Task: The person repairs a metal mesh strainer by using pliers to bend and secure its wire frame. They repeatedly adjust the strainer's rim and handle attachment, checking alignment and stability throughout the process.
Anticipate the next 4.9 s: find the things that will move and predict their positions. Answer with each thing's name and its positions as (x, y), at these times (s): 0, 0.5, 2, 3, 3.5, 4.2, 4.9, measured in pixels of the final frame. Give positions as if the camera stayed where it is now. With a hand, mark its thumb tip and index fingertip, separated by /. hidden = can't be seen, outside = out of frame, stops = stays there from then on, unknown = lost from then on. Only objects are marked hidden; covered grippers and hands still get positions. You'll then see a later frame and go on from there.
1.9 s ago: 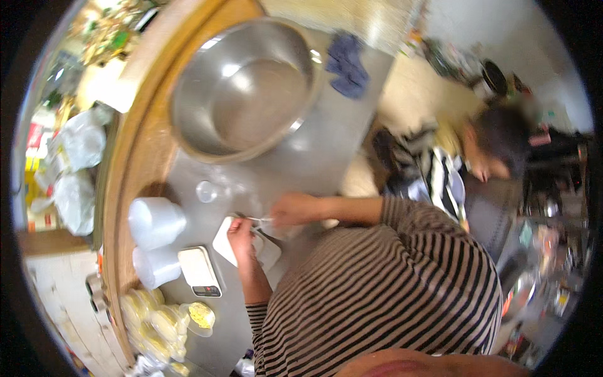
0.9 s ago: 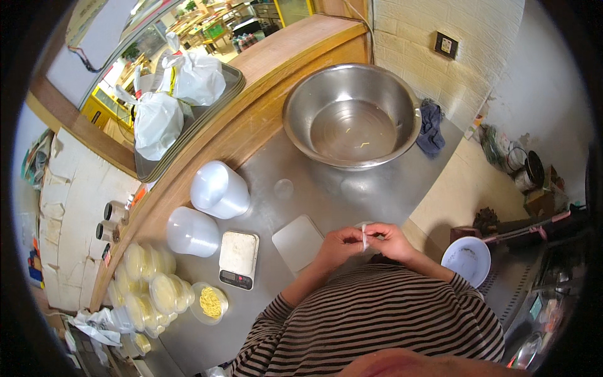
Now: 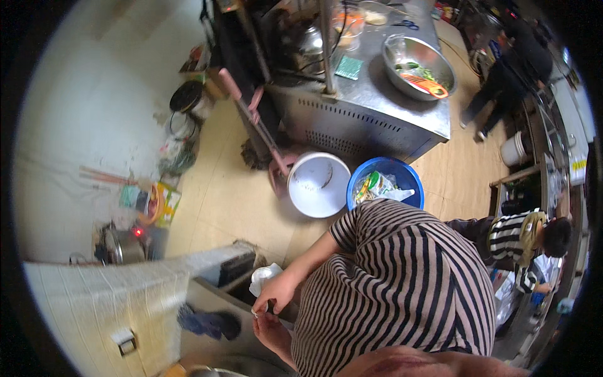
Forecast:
small clear plastic bag: (255, 315) (232, 283) outside hidden hidden hidden hidden
left hand: (258, 312)/(260, 310) (233, 285)/(234, 286) (370, 351)/(372, 345) (447, 273)/(441, 267) (453, 224)/(447, 217) (478, 142)/(472, 140) (439, 34)/(436, 34)
right hand: (275, 313)/(257, 311) (310, 215)/(306, 215) outside outside (510, 279)/(508, 282) (505, 135)/(506, 139) (483, 68)/(485, 71)

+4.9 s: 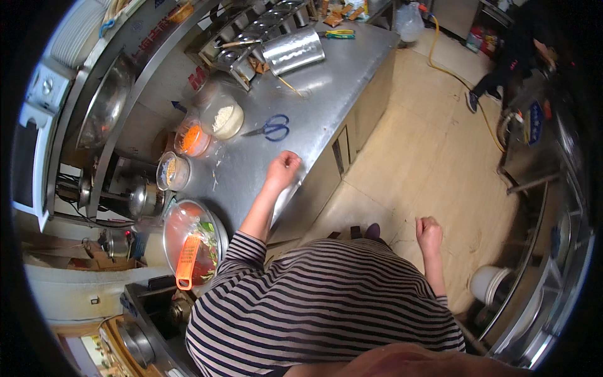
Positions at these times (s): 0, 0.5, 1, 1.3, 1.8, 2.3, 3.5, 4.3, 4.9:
metal mesh strainer with wooden handle: (294, 51) (294, 51) (294, 53) (302, 39) (318, 51) (291, 38) (295, 39) (295, 39) (288, 40)
green and yellow pliers: (337, 34) (337, 34) (337, 34) (337, 34) (337, 34) (337, 34) (342, 30) (335, 49) (328, 45)
left hand: (298, 160)/(295, 159) (253, 66)/(259, 71) (261, 62)/(265, 61) (267, 49)/(269, 49) (274, 63)/(274, 63) (270, 130)/(259, 135) (306, 51)/(296, 51) (305, 48)/(297, 50) (300, 50)/(294, 52)
right hand: (418, 220)/(421, 226) (399, 121)/(403, 124) (374, 70)/(377, 71) (343, 31)/(341, 29) (294, 29)/(292, 33) (313, 41)/(311, 37) (344, 38)/(336, 38) (342, 56)/(337, 51) (336, 54)/(331, 47)

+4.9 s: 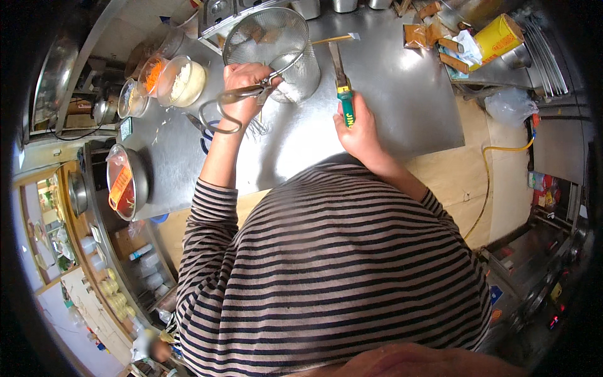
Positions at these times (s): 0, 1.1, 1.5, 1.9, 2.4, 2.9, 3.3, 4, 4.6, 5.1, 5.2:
metal mesh strainer with wooden handle: (275, 55) (266, 53) (256, 54) (253, 55) stops
green and yellow pliers: (344, 90) (308, 82) (312, 78) (312, 93) (316, 91) (318, 99) (310, 96) (309, 86) (313, 72) (321, 81) (325, 81)
left hand: (281, 81)/(270, 79) (267, 79)/(257, 77) (257, 81)/(248, 80) (253, 86)/(245, 85) (250, 83)/(241, 83) (261, 84)/(248, 74) (263, 81)/(249, 73) (266, 82)/(249, 73) (266, 84)/(249, 74) (244, 91)/(239, 57) (224, 59)/(227, 47)
right hand: (336, 117)/(342, 99) (318, 104)/(308, 89) (314, 98)/(307, 89) (309, 100)/(301, 94) (318, 119)/(306, 95) (337, 133)/(309, 111) (339, 132)/(303, 110) (334, 112)/(318, 105) (332, 86)/(325, 77) (330, 105)/(318, 89) (331, 105)/(321, 90)

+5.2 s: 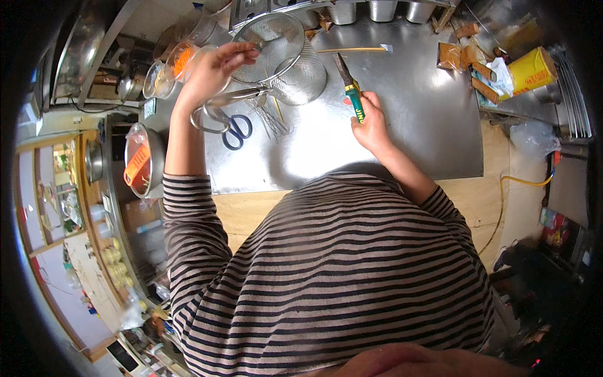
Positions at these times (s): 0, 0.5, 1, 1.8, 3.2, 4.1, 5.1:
green and yellow pliers: (352, 91) (355, 92) (342, 97) (328, 105) (321, 52) (323, 52) (338, 110)
left hand: (252, 59)/(257, 46) (295, 62)/(289, 58) (295, 62)/(287, 60) (257, 100)/(264, 77) (281, 88)/(275, 79) (287, 78)/(276, 83) (286, 80)/(276, 84)
right hand: (355, 117)/(348, 101) (357, 117)/(353, 102) (349, 121)/(344, 107) (340, 129)/(331, 113) (298, 57)/(307, 64) (296, 54)/(311, 57) (348, 140)/(320, 119)

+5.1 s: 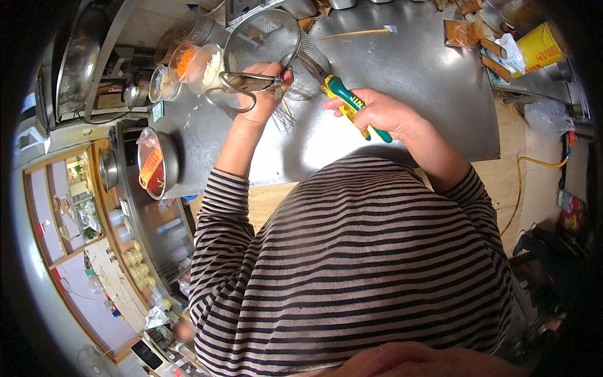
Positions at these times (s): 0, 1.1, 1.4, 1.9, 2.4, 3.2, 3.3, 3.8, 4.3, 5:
green and yellow pliers: (345, 97) (349, 95) (352, 93) (350, 95) (353, 97) (353, 94) (355, 93) (359, 86) (347, 81) (359, 88)
left hand: (288, 71)/(278, 76) (291, 71)/(279, 75) (294, 71)/(279, 74) (290, 73)/(279, 76) (292, 67)/(286, 62) (293, 67)/(283, 67) (293, 67)/(282, 67) (293, 67)/(286, 66) (294, 67)/(289, 64) (292, 65)/(287, 60)
right hand: (358, 128)/(327, 108) (366, 120)/(340, 111) (372, 119)/(343, 108) (369, 121)/(340, 110) (371, 123)/(341, 113) (369, 122)/(343, 112) (373, 120)/(346, 110) (383, 107)/(361, 102) (368, 101)/(360, 94) (381, 114)/(358, 100)

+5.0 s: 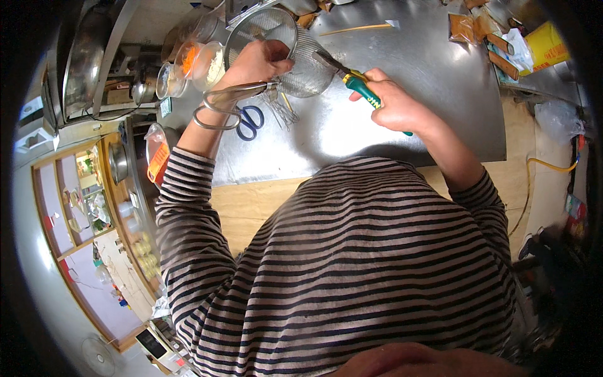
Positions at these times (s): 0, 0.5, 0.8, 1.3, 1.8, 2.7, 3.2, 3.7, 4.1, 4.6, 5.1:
metal mesh strainer with wooden handle: (280, 51) (278, 51) (278, 53) (275, 57) (275, 57) (266, 57) (262, 60) (269, 56) (264, 59) (273, 63) (279, 66)
green and yellow pliers: (357, 85) (359, 86) (374, 86) (395, 86) (344, 102) hidden hidden hidden hidden (343, 92) hidden
left hand: (289, 63)/(285, 58) (277, 51)/(283, 53) (224, 48)/(232, 41) (250, 89)/(241, 83) (257, 78)/(237, 70) (267, 70)/(255, 71) (262, 72)/(251, 78) (254, 77)/(255, 71) (248, 78)/(246, 68) (266, 84)/(263, 75) (274, 87)/(271, 79)
right hand: (379, 112)/(356, 98) (374, 119)/(352, 106) (390, 108)/(380, 95) (404, 101)/(412, 87) (355, 88)/(355, 66) (239, 70)/(264, 83) (232, 68)/(255, 82) (242, 71)/(259, 85) (247, 65)/(268, 75) (269, 41)/(293, 46) (269, 36)/(288, 39)

